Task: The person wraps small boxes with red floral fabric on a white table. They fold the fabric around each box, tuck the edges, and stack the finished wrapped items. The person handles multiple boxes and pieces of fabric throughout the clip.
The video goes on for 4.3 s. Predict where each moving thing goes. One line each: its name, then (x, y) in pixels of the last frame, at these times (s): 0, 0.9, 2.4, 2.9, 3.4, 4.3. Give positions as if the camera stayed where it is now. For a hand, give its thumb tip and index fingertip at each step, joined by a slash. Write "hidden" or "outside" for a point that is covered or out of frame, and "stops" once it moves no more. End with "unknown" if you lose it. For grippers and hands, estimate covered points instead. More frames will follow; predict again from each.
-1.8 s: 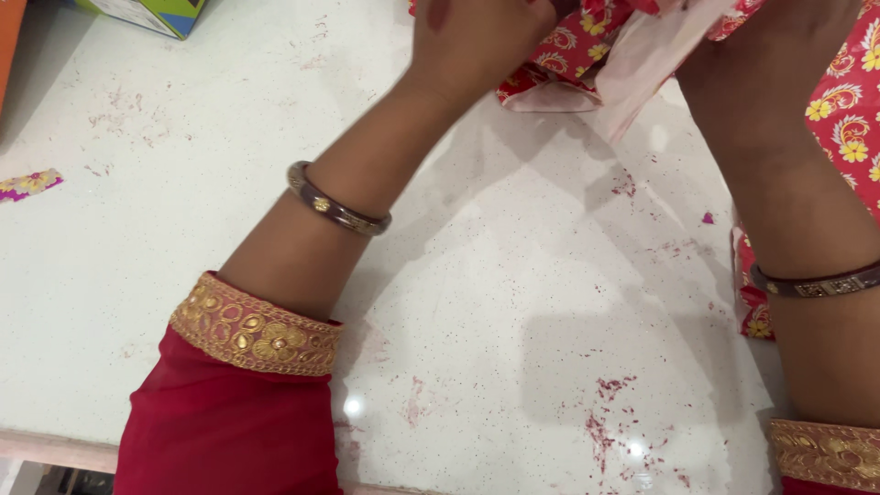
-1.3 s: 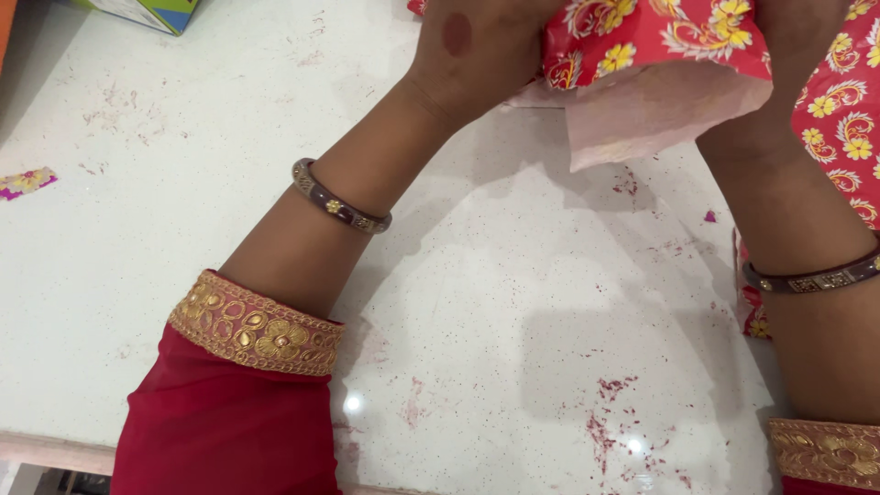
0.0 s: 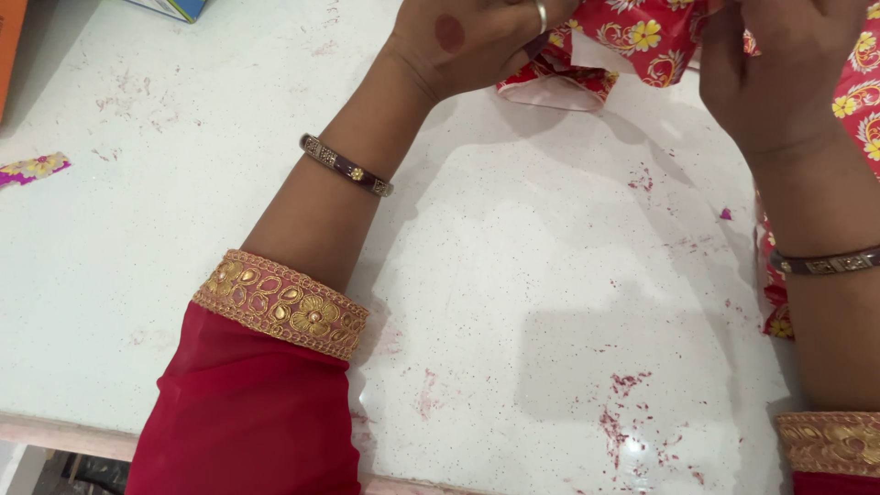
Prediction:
small box wrapped in red floral paper: (612, 39) (618, 40) (560, 83) (563, 64) (558, 51) (571, 48)
left hand: (553, 15)/outside (574, 75)/(562, 19) (503, 143)/(543, 52) (522, 143)/(542, 30) (511, 92)/(531, 27) (519, 134)/(541, 4)
right hand: (745, 22)/(718, 15) (646, 85)/(689, 5) (577, 155)/(568, 133) (562, 155)/(574, 45) (560, 159)/(565, 34) (555, 154)/outside

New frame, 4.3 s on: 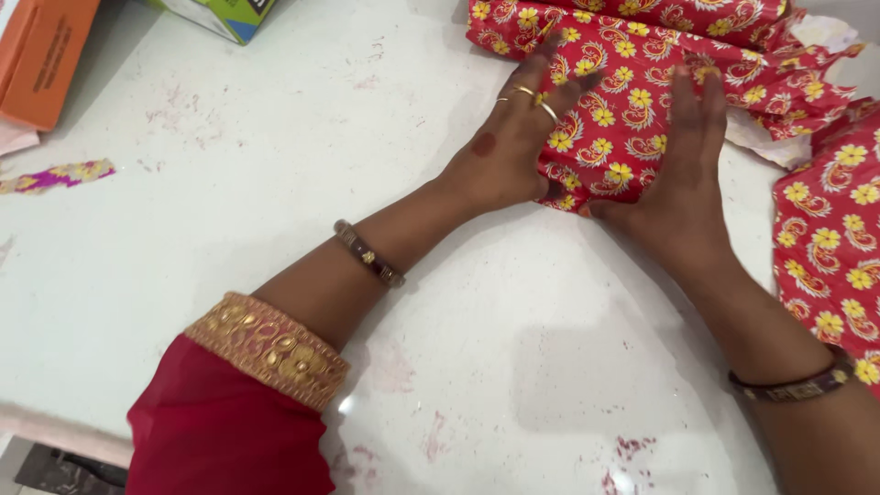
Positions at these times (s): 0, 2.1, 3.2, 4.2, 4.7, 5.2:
small box wrapped in red floral paper: (612, 117) outside outside outside stops
orange sweets box: (41, 62) (41, 62) (41, 62) outside outside (628, 231)
left hand: (553, 187)/(588, 75) (612, 41)/outside (605, 52)/outside (53, 49)/outside (117, 19)/outside (448, 185)/(491, 140)

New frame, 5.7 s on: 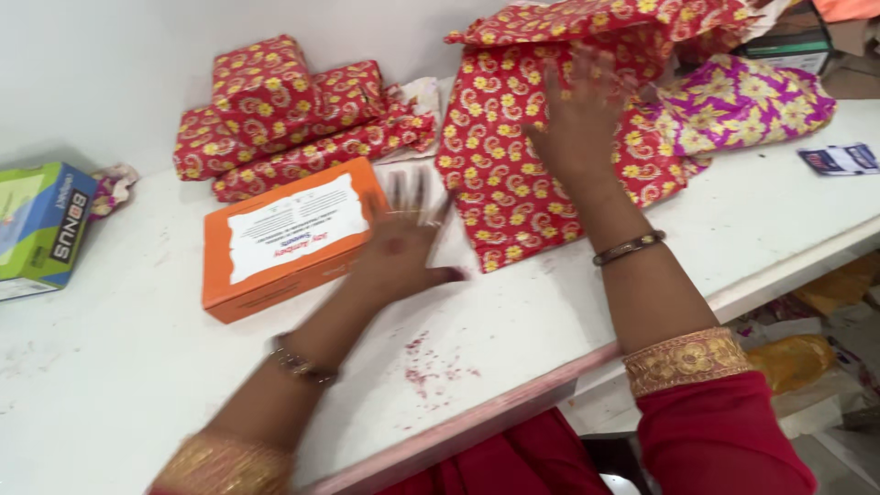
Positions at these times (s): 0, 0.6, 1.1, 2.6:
orange sweets box: (293, 237) (293, 237) (320, 282) (425, 158)
red floral wrapping sheet: (543, 158) (513, 123) (293, 172) (414, 236)
left hand: (465, 281)/(452, 188) (456, 179)/(458, 182) (67, 214)/(96, 209) (248, 283)/(249, 258)
right hand: (517, 130)/(542, 69) (574, 81)/(581, 61) (410, 262)/(389, 217) (491, 127)/(464, 90)

